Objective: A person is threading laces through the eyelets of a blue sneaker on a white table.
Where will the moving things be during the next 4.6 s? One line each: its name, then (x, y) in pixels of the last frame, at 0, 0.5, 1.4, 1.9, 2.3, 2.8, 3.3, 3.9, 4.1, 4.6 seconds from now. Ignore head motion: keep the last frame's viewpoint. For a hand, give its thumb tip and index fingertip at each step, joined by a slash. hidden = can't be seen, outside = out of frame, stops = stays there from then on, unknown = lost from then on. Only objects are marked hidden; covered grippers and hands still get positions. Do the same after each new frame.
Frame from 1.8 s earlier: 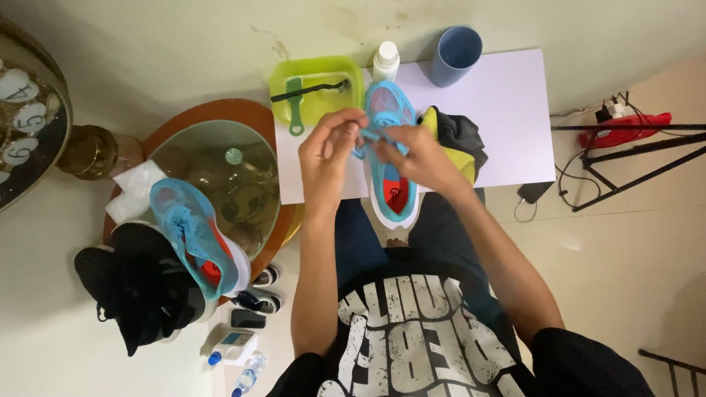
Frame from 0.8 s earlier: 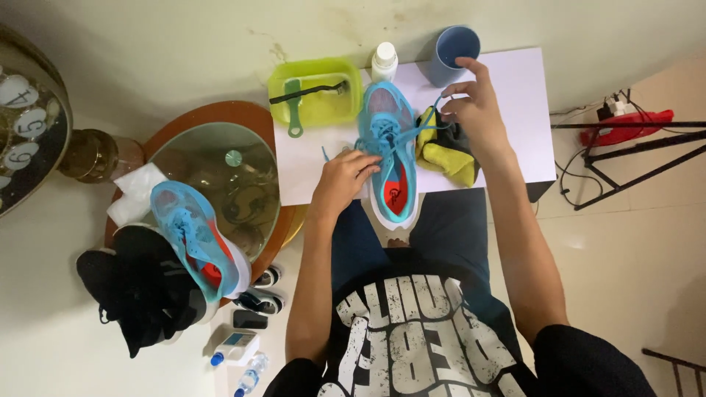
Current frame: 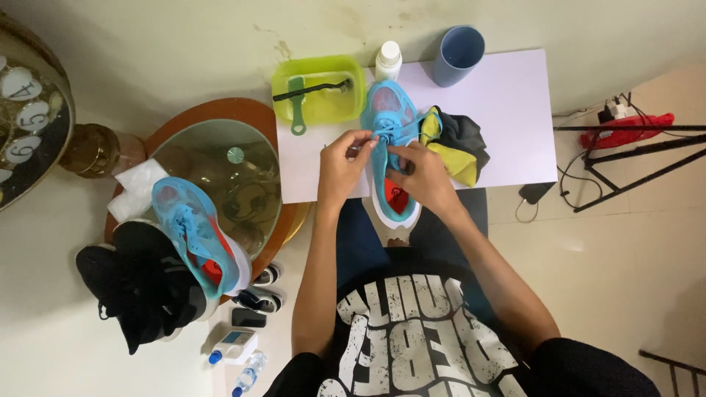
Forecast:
left hand: (373, 141)/(374, 134) (375, 147)/(375, 140) (368, 152)/(365, 156) (368, 153)/(365, 161) (360, 143)/(361, 143) (366, 144)/(366, 132) (370, 147)/(369, 132) (370, 147)/(367, 131) (374, 147)/(372, 132) (382, 156)/(389, 152)
right hand: (387, 173)/(386, 148) (391, 172)/(388, 148) (386, 163)/(385, 148) (384, 160)/(383, 149) (398, 177)/(393, 161) (384, 168)/(395, 164) (388, 166)/(394, 160) (404, 159)/(405, 155) (404, 158)/(405, 155) (398, 150)/(404, 153)

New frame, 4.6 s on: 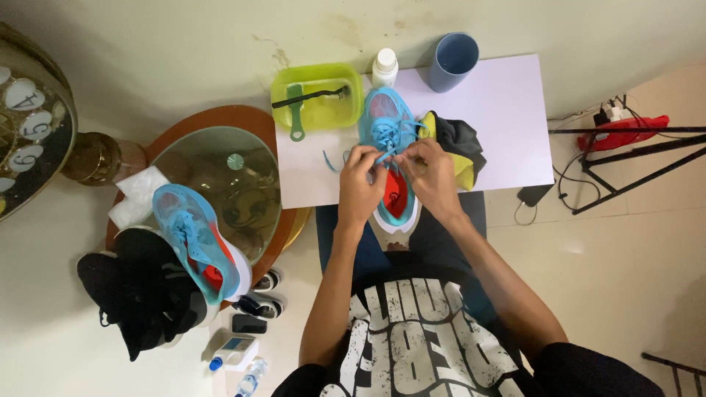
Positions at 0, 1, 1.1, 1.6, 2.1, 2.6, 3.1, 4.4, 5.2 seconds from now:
blue shoelace: (384, 153) (384, 158) (385, 159) (387, 160) (386, 164) (387, 165) (387, 166) (388, 135) (385, 124)
left hand: (380, 162)/(387, 157) (379, 169)/(379, 168) (380, 173)/(382, 173) (382, 174)/(381, 178) (381, 175)/(380, 181) (382, 177)/(380, 183) (384, 180)/(382, 184) (368, 138)/(380, 132) (377, 130)/(384, 119)
right hand: (396, 155)/(402, 158) (393, 175)/(398, 158) (392, 182)/(401, 154) (390, 182)/(404, 156) (407, 168)/(407, 168) (406, 167)/(407, 166) (410, 170)/(408, 169) (400, 176)/(399, 184) (403, 178)/(396, 180)

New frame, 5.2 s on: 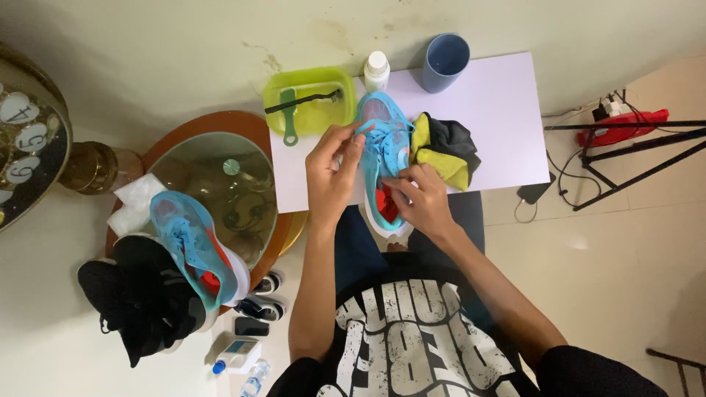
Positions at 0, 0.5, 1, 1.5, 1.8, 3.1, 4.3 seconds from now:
blue shoelace: (371, 128) (349, 120) (377, 144) (375, 143) (375, 144) (383, 139) (389, 140)
left hand: (362, 135)/(370, 124) (333, 131)/(339, 116) (376, 147)/(375, 142) (373, 149)/(373, 142) (375, 150)/(374, 140) (388, 137)/(386, 137) (397, 176)/(392, 139)
right hand: (394, 180)/(388, 183) (399, 175)/(388, 174) (396, 171)/(395, 166) (397, 166)/(392, 154) (395, 165)/(393, 153) (401, 162)/(392, 148) (393, 148)/(391, 148)

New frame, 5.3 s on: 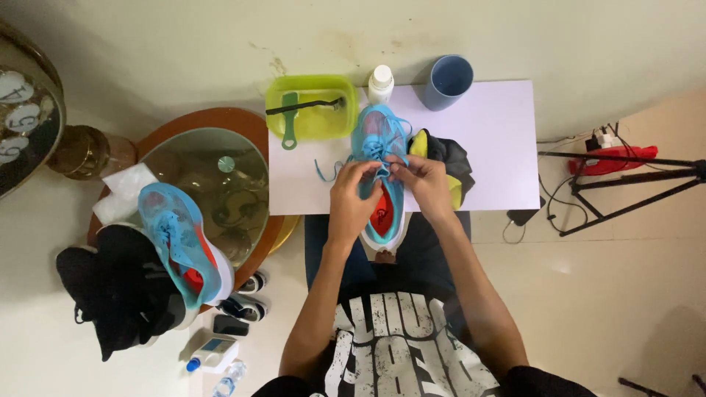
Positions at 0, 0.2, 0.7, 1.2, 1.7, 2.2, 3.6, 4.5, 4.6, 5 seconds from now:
left hand: (378, 180)/(380, 163) (373, 188)/(376, 165) (370, 175)/(373, 171) (371, 181)/(376, 178) (382, 187)/(375, 163) (372, 173)/(376, 162) (368, 171)/(373, 168) (380, 167)/(380, 157) (378, 166)/(375, 157) (368, 163)/(369, 161)
right hand: (391, 167)/(388, 160) (385, 168)/(381, 162) (379, 174)/(381, 163) (383, 184)/(387, 155) (387, 179)/(386, 169) (396, 163)/(387, 159) (385, 172)/(384, 161) (392, 167)/(393, 147) (388, 167)/(391, 146) (386, 164)/(387, 146)

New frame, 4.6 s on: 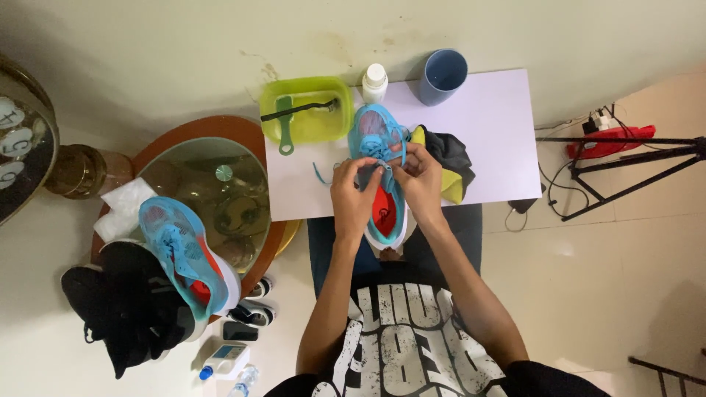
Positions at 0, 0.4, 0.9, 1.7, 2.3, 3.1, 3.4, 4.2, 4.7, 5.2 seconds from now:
blue shoelace: (386, 158) (378, 158) (352, 167) (370, 165) (357, 170) (364, 169) (364, 170) (360, 172) (362, 173) (345, 163)
left hand: (379, 168)/(374, 160) (368, 166)/(369, 164) (309, 174)/(316, 167) (383, 175)/(375, 165) (324, 160)/(329, 162) (359, 181)/(354, 173) (366, 176)/(367, 176) (359, 173)/(361, 183) (354, 169)/(359, 179) (325, 167)/(349, 151)
right hand: (388, 168)/(390, 147) (386, 165)/(386, 148) (380, 187)/(383, 152) (381, 190)/(381, 156) (396, 196)/(392, 156) (398, 183)/(389, 184) (396, 182)/(388, 177) (391, 181)/(390, 179) (383, 182)/(379, 176) (390, 175)/(379, 179)

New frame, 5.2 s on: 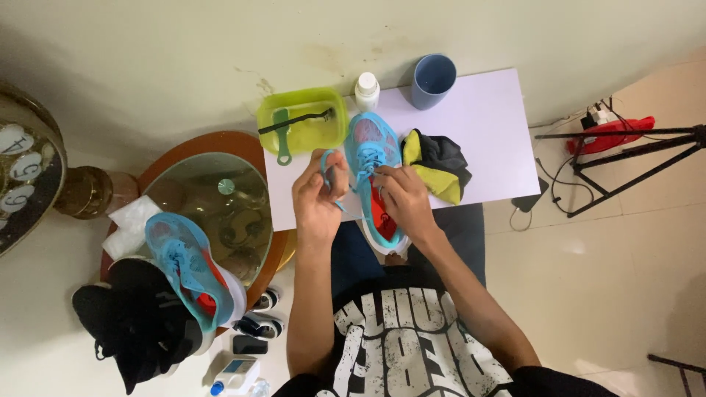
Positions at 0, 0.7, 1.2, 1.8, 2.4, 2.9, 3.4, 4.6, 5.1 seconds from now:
blue shoelace: (336, 169) (354, 168) (356, 168) (355, 172) (357, 168) stops
left hand: (317, 174)/(340, 157) (348, 178)/(374, 166) (356, 169)/(359, 168) (354, 180)/(356, 173) (357, 170)/(362, 156) (355, 176)/(353, 174) (348, 169)/(345, 155) (359, 170)/(360, 171) (365, 170)/(364, 171)
right hand: (383, 179)/(373, 183) (386, 176)/(371, 176) (383, 178)/(366, 176) (386, 178)/(364, 172) (378, 185)/(366, 188) (384, 181)/(361, 160) (387, 179)/(378, 159) stops

